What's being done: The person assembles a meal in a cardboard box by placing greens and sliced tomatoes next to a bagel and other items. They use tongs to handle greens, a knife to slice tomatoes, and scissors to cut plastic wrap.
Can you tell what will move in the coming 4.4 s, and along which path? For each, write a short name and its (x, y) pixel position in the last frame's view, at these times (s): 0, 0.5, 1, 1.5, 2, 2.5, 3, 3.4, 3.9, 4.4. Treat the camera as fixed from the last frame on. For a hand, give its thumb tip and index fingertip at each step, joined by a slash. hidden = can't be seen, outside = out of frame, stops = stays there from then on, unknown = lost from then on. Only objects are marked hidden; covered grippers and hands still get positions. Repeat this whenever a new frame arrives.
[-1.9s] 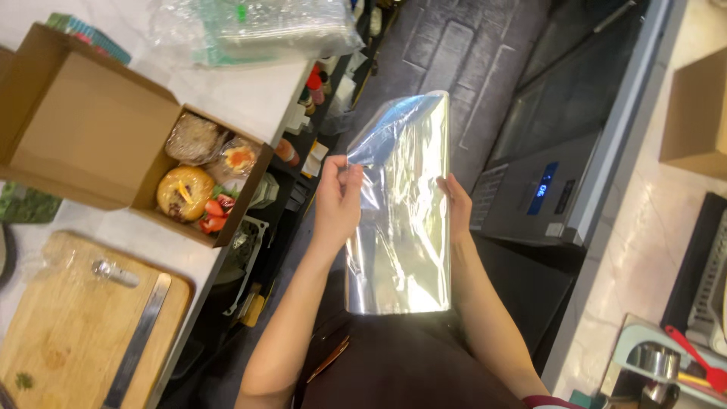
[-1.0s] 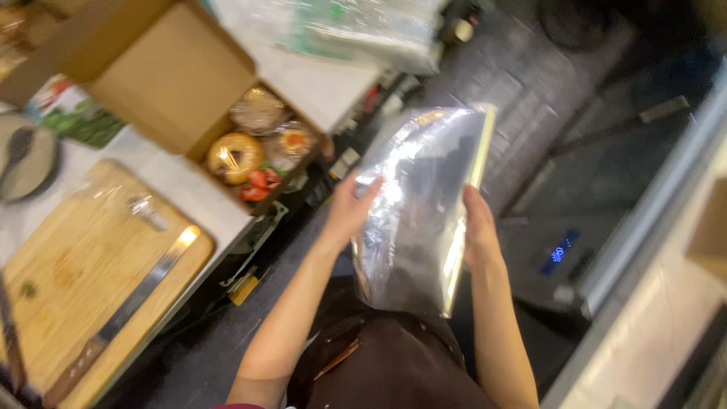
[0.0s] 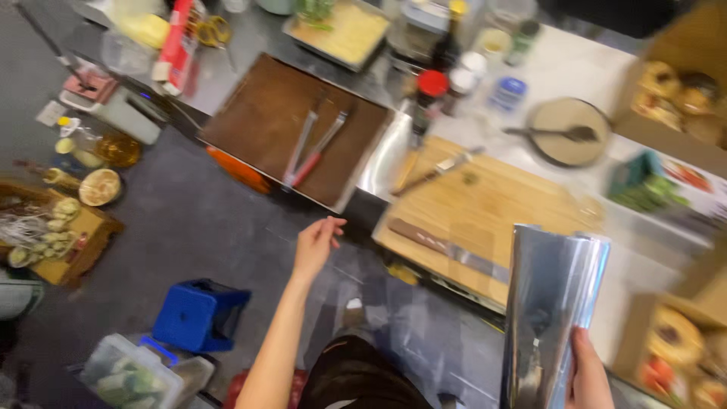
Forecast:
aluminum foil roll: (566, 324) (398, 195) (369, 129) (357, 164) (263, 68) (250, 58) (260, 74) (261, 75) (259, 74) (254, 71)
yellow-handled scissors: (216, 38) (216, 38) (216, 38) (256, 80) (164, 33) (126, 156) (189, 159) (194, 138) (192, 128) (192, 126)
left hand: (334, 223)/(344, 223) (254, 191)/(253, 196) (213, 72)/(222, 60) (254, 73)/(261, 70) (169, 59)/(165, 49) (147, 175)/(162, 169) (192, 184)/(199, 188) (198, 162)/(204, 170) (198, 152)/(207, 156) (199, 149)/(208, 152)
right hand: (576, 330)/(554, 319) (413, 180)/(398, 181) (379, 114)/(370, 124) (369, 161)/(362, 162) (278, 45)/(273, 48) (250, 39)/(250, 48) (258, 55)/(264, 64) (261, 56)/(265, 68) (260, 56)/(262, 66) (254, 54)/(256, 64)

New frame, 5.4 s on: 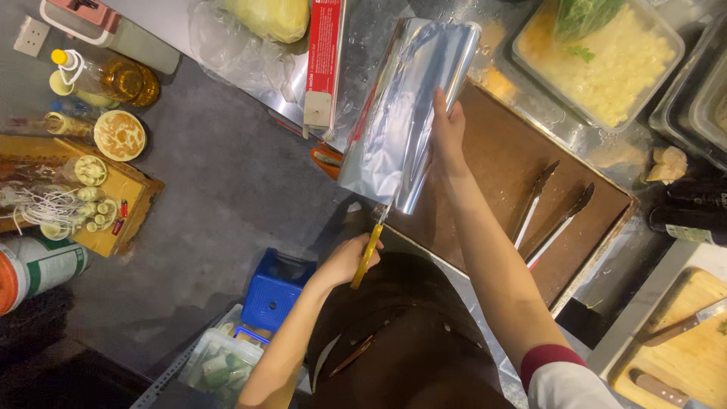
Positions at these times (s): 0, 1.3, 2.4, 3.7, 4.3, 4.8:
aluminum foil roll: (432, 116) (435, 127) (435, 136) (442, 141) (442, 145) (458, 148)
yellow-handled scissors: (374, 236) (388, 218) (397, 192) (420, 155) (428, 138) (434, 132)
left hand: (374, 257)/(378, 248) (388, 241)/(381, 234) (399, 215)/(388, 199) (413, 173)/(406, 172) (425, 154)/(418, 157) (435, 162)/(421, 161)
right hand: (440, 92)/(433, 95) (433, 107)/(428, 109) (433, 115)/(429, 117) (441, 121)/(434, 125) (444, 123)/(433, 129) (462, 128)/(450, 141)

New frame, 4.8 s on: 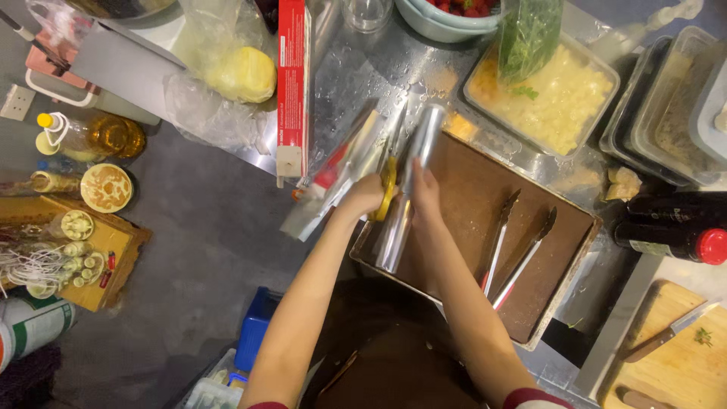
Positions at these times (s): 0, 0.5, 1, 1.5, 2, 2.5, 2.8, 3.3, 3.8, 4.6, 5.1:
aluminum foil roll: (410, 187) (415, 182) (423, 157) (442, 262) (442, 261) (368, 138) (344, 97) (344, 97) hidden hidden hidden
yellow-handled scissors: (390, 168) (292, 162) (305, 154) (354, 76) (373, 84) (373, 84) (373, 84) (373, 84) hidden hidden hidden
aluminum foil sheet: (335, 176) (335, 176) (335, 176) (335, 176) (339, 227) (236, 305) outside outside outside outside outside
left hand: (397, 191)/(384, 191) (303, 188)/(289, 175) (315, 175)/(302, 158) (366, 98)/(353, 96) (337, 186)/(328, 163) (223, 211)/(226, 212) (319, 239)/(323, 229) outside outside outside outside
right hand: (416, 159)/(407, 171) (410, 164)/(416, 151) (415, 143)/(426, 131) (438, 233)/(430, 229) (436, 232)/(430, 216) (355, 121)/(384, 96) (428, 232)/(390, 215) outside outside outside outside

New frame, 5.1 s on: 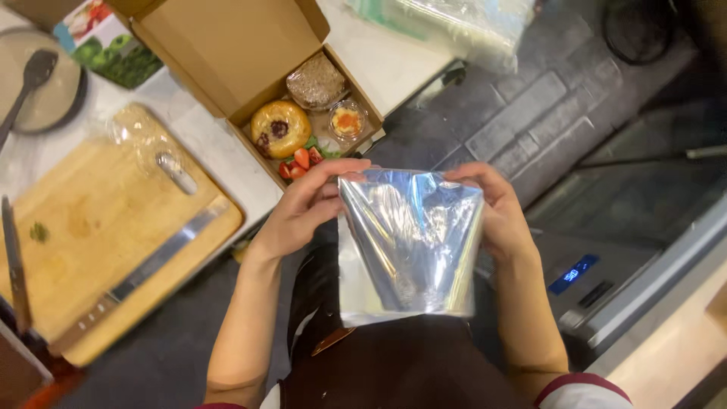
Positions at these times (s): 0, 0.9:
aluminum foil sheet: (409, 244) (379, 181)
left hand: (342, 205)/(364, 161) (336, 216)/(328, 196)
right hand: (455, 191)/(453, 181) (446, 193)/(450, 128)

